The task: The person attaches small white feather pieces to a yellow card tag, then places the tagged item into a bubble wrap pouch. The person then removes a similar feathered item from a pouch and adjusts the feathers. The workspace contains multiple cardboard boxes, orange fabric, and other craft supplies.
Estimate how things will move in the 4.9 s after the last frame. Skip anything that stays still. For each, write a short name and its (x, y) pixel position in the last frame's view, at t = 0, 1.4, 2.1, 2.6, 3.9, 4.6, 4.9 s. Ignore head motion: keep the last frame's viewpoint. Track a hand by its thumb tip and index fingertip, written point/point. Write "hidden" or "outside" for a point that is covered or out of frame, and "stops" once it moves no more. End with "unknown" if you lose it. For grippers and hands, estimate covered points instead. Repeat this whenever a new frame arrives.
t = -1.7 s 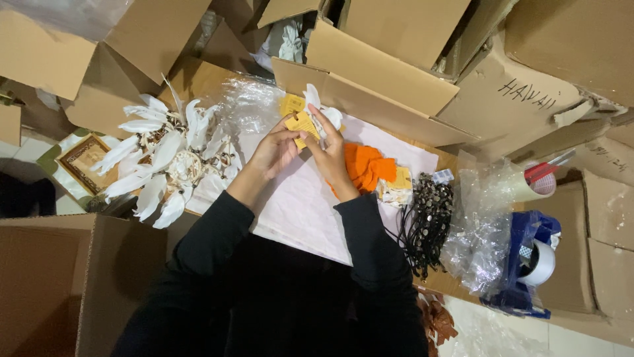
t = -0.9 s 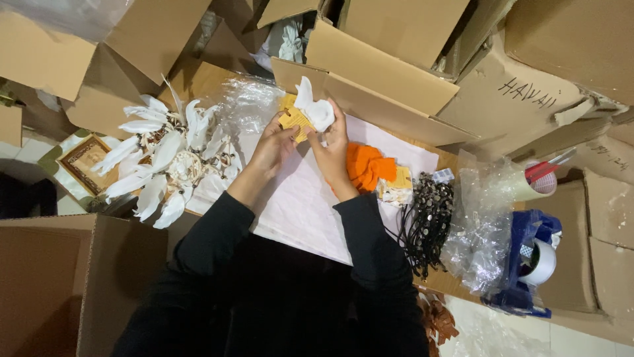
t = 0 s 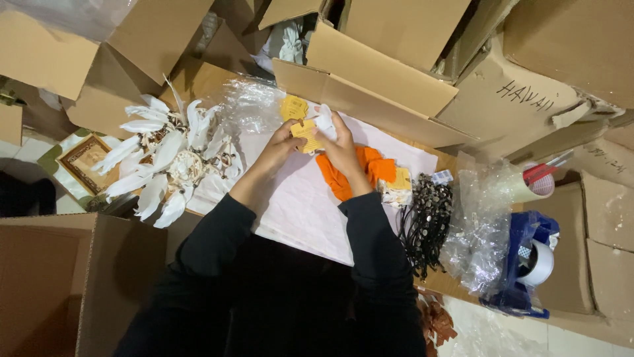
white feather dreamcatcher with yellow tag: (312, 132) (309, 132) (310, 130) (320, 125) (326, 136) (319, 125) (318, 118)
left hand: (305, 140)/(305, 125) (308, 132)/(306, 112) (305, 129)/(305, 120) (291, 124)/(289, 113) (269, 122)/(270, 110) (219, 116)/(224, 119) (206, 99)/(201, 102)
right hand: (311, 131)/(320, 105) (303, 138)/(307, 127) (308, 130)/(314, 120) (314, 125)/(323, 115) (320, 137)/(331, 128) (315, 127)/(325, 114) (313, 119)/(324, 106)

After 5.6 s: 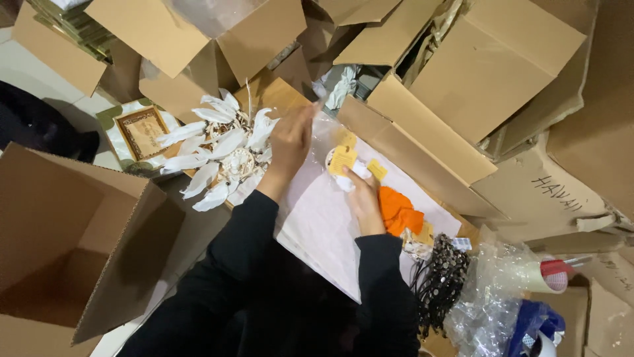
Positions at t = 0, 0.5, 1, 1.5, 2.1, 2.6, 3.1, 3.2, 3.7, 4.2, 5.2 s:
white feather dreamcatcher with yellow tag: (343, 165) (383, 160) (390, 159) (391, 158) (393, 158) (383, 160) (360, 175) (360, 173) (383, 146) (333, 138) (392, 261)
small clear plastic pouch: (325, 141) (325, 143) (322, 139) (321, 134) (324, 132) (319, 142) (317, 141) (313, 140) (229, 139) (239, 166) (336, 216)
left hand: (314, 114)/(315, 104) (326, 158)/(335, 150) (321, 140)/(325, 135) (323, 174)/(335, 154) (303, 110)/(305, 107) (287, 111)/(288, 105) (289, 126)/(290, 126) (284, 124)/(285, 124) (192, 133)/(192, 130) (198, 142)/(201, 141) (331, 226)/(335, 215)
right hand: (340, 163)/(349, 158) (381, 159)/(388, 154) (387, 154)/(395, 153) (391, 155)/(397, 152) (392, 159)/(398, 156) (381, 158)/(386, 151) (361, 179)/(366, 161) (359, 175)/(365, 158) (379, 147)/(390, 138) (325, 136)/(336, 133) (388, 265)/(398, 256)

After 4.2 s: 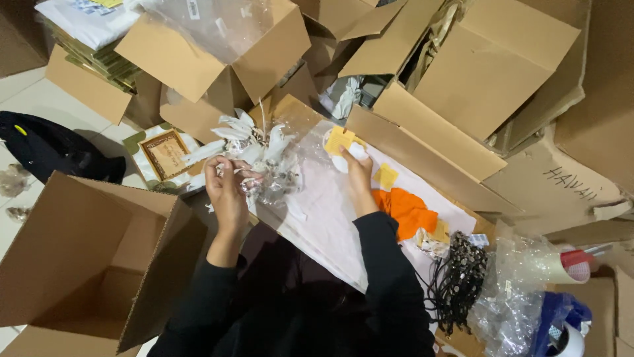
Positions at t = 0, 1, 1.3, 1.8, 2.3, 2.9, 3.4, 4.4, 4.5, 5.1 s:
white feather dreamcatcher with yellow tag: (344, 147) (411, 262) (416, 270) (414, 280) (410, 291) (403, 296) (396, 295) (385, 296) (384, 297) (406, 294)
small clear plastic pouch: (261, 179) (354, 221) (363, 220) (366, 230) (366, 230) (364, 236) (361, 241) (382, 252) (383, 252) (403, 267)
left hand: (222, 160)/(224, 159) (349, 230)/(352, 219) (364, 261)/(366, 247) (347, 252)/(363, 240) (352, 255)/(362, 237) (356, 260)/(365, 244) (347, 256)/(355, 247) (357, 269)/(363, 268) (356, 269)/(363, 267) (368, 283)/(371, 282)
right hand: (336, 146)/(347, 141) (407, 266)/(416, 257) (413, 273)/(421, 264) (414, 286)/(419, 277) (409, 294)/(412, 284) (403, 299)/(406, 296) (395, 297)/(397, 293) (382, 301)/(392, 291) (382, 301)/(390, 292) (407, 301)/(411, 299)

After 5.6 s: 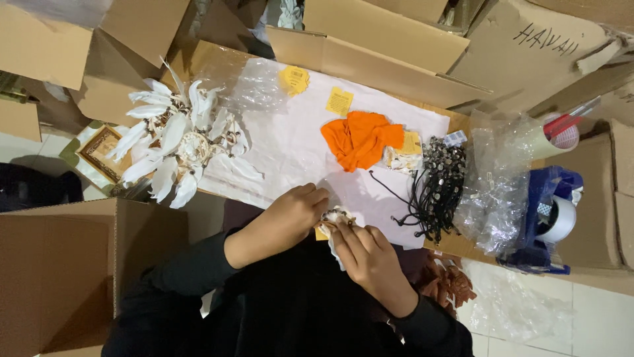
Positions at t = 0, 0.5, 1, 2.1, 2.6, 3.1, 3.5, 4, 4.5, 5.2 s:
white feather dreamcatcher with yellow tag: (336, 229) (342, 223) (337, 217) (340, 222) (330, 230) (321, 232) (320, 221) (323, 212) (340, 195) (327, 200)
small clear plastic pouch: (334, 194) (340, 180) (346, 179) (343, 184) (321, 192) (316, 217) (315, 211) (316, 205) (330, 174) (320, 183)
left hand: (310, 215)/(319, 216) (332, 217)/(337, 207) (341, 225)/(341, 224) (311, 220)/(309, 223) (283, 228)/(292, 191) (313, 238)/(338, 194) (320, 236)/(343, 212) (322, 255)/(338, 223) (309, 192)/(281, 149) (320, 186)/(325, 169)
right hand: (339, 239)/(332, 230) (341, 236)/(337, 224) (338, 224)/(337, 230) (336, 240)/(335, 236) (322, 244)/(326, 247) (317, 249)/(316, 248) (323, 240)/(317, 240) (328, 223)/(328, 218) (337, 203)/(345, 199) (330, 208)/(339, 197)

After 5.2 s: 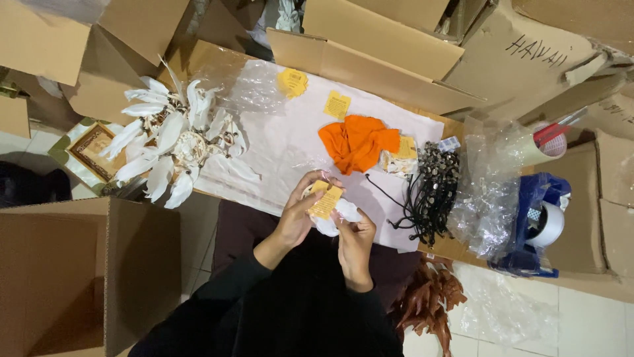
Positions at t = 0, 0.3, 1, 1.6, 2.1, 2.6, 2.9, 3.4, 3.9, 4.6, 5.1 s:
white feather dreamcatcher with yellow tag: (327, 203) (326, 195) (332, 196) (326, 191) (328, 200) (339, 188) (332, 185) (327, 187) (324, 184) stops
small clear plastic pouch: (323, 186) (325, 185) (328, 192) (325, 188) (328, 198) (339, 188) (334, 184) (330, 185) (326, 181) stops
left hand: (321, 190)/(326, 173) (334, 190)/(331, 174) (346, 200)/(347, 185) (327, 196)/(335, 184) (321, 187)/(340, 199) (326, 216)/(313, 182) (331, 204)/(334, 191) (325, 209)/(338, 180) (325, 204)/(335, 174) (323, 205)/(336, 169) (323, 201)/(332, 175)
right hand: (329, 212)/(338, 201) (331, 205)/(338, 196) (339, 208)/(343, 198) (353, 227)/(340, 205) (334, 212)/(339, 205) (349, 182)/(348, 178) (347, 182)/(353, 167) (343, 191)/(339, 178) (333, 184)/(332, 179) (327, 176)/(325, 173) (321, 173)/(319, 169)

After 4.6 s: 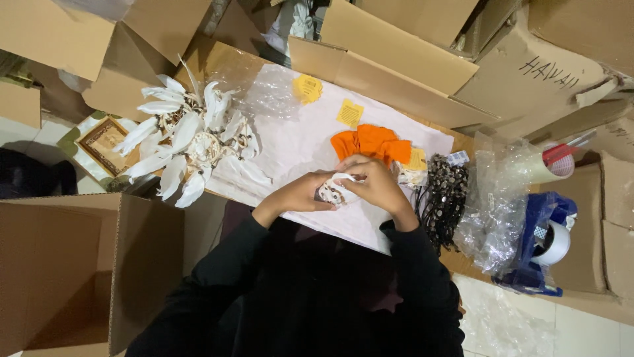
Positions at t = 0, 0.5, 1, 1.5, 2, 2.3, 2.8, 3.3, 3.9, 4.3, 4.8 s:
white feather dreamcatcher with yellow tag: (336, 189) (336, 189) (337, 194) (336, 197) (337, 193) (335, 190) (332, 185) (327, 181) stops
small clear plastic pouch: (337, 187) (337, 187) (337, 191) (336, 193) (337, 189) (335, 187) (333, 182) (329, 178) stops
left hand: (334, 210)/(349, 175) (334, 206)/(345, 181) (336, 192)/(345, 182) (329, 182)/(331, 183) (328, 177)/(331, 180) (329, 174)/(333, 176) (326, 170)/(330, 170) (320, 163)/(327, 166) (321, 165)/(328, 167) (320, 164)/(326, 165) (318, 160)/(325, 162)
right hand: (340, 182)/(338, 178) (334, 179)/(333, 174) (335, 183)/(333, 178) (335, 184)/(333, 180) (345, 183)/(343, 180) (347, 187)/(343, 179) (342, 181)/(336, 179) (340, 177)/(340, 179) (339, 181)/(339, 179) (335, 183)/(335, 178) (343, 175)/(341, 162)

